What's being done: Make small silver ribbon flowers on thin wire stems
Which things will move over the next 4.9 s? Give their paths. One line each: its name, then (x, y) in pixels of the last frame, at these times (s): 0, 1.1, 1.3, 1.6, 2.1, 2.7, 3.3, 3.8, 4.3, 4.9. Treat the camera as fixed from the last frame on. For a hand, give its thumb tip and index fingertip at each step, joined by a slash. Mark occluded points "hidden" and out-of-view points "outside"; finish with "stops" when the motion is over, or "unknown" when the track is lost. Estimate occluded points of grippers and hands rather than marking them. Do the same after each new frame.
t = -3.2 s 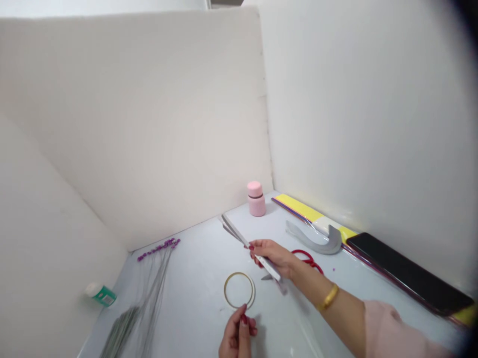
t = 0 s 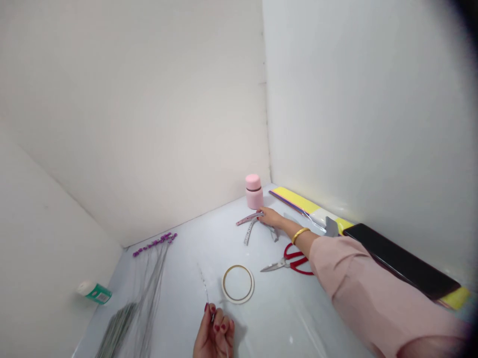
single silver ribbon strip: (208, 298) outside (228, 324) (234, 311) (234, 316) (240, 312) (244, 314) (240, 313) (241, 318) (241, 316)
left hand: (220, 312)/(213, 310) (231, 324)/(234, 333) (218, 311)/(223, 312) (235, 326)/(237, 321) (230, 324)/(233, 318) (238, 324)/(242, 323) (249, 322)/(249, 327) (239, 320)/(246, 316) (235, 320)/(239, 311) (247, 321)/(249, 316)
right hand: (255, 214)/(254, 211) (249, 302)/(241, 302) (250, 300)/(241, 300) (247, 300)/(240, 301) (235, 310)/(248, 324) (242, 301)/(245, 305) (243, 303)/(244, 303) (241, 303)/(243, 304) (239, 303)/(243, 303) (243, 307)/(242, 308)

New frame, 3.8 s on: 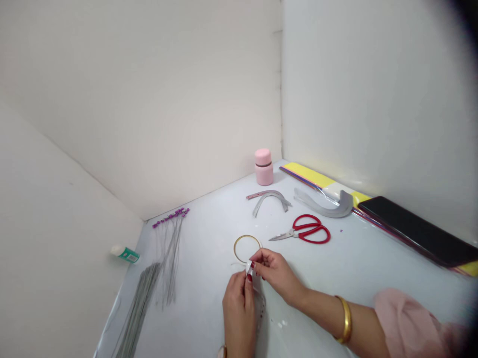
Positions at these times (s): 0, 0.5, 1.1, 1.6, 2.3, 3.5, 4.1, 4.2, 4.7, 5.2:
single silver ribbon strip: (250, 271) (251, 276) (251, 274) (248, 281) (240, 271) (244, 277) (249, 276) (251, 279) (257, 284) (251, 269)
left hand: (250, 277)/(256, 274) (246, 277)/(250, 270) (256, 278)/(259, 275) (240, 271)/(245, 273) (233, 270)/(233, 271) (237, 272)/(239, 274) (246, 273)/(248, 275) (248, 274)/(249, 276) (254, 276)/(257, 278) (258, 278)/(259, 283)
right hand: (251, 264)/(253, 265) (250, 264)/(253, 265) (253, 268)/(252, 268) (250, 272)/(246, 271) (252, 264)/(249, 270) (246, 273)/(252, 289) (245, 275)/(257, 283) (245, 275)/(255, 278) (248, 269)/(253, 272) (263, 236)/(260, 244)

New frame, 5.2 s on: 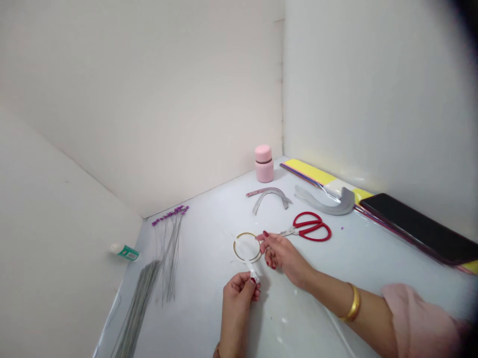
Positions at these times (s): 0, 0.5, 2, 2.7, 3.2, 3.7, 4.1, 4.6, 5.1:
left hand: (258, 277)/(259, 281) (256, 277)/(261, 288) (253, 279)/(260, 282) (249, 274)/(255, 280) (253, 277)/(259, 282) (249, 272)/(256, 277) (253, 276)/(259, 284) (252, 274)/(260, 281) (254, 284)/(260, 285)
right hand: (263, 234)/(260, 242) (251, 259)/(256, 266) (250, 262)/(259, 271) (258, 257)/(256, 259) (249, 267)/(254, 271) (249, 265)/(255, 268) stops

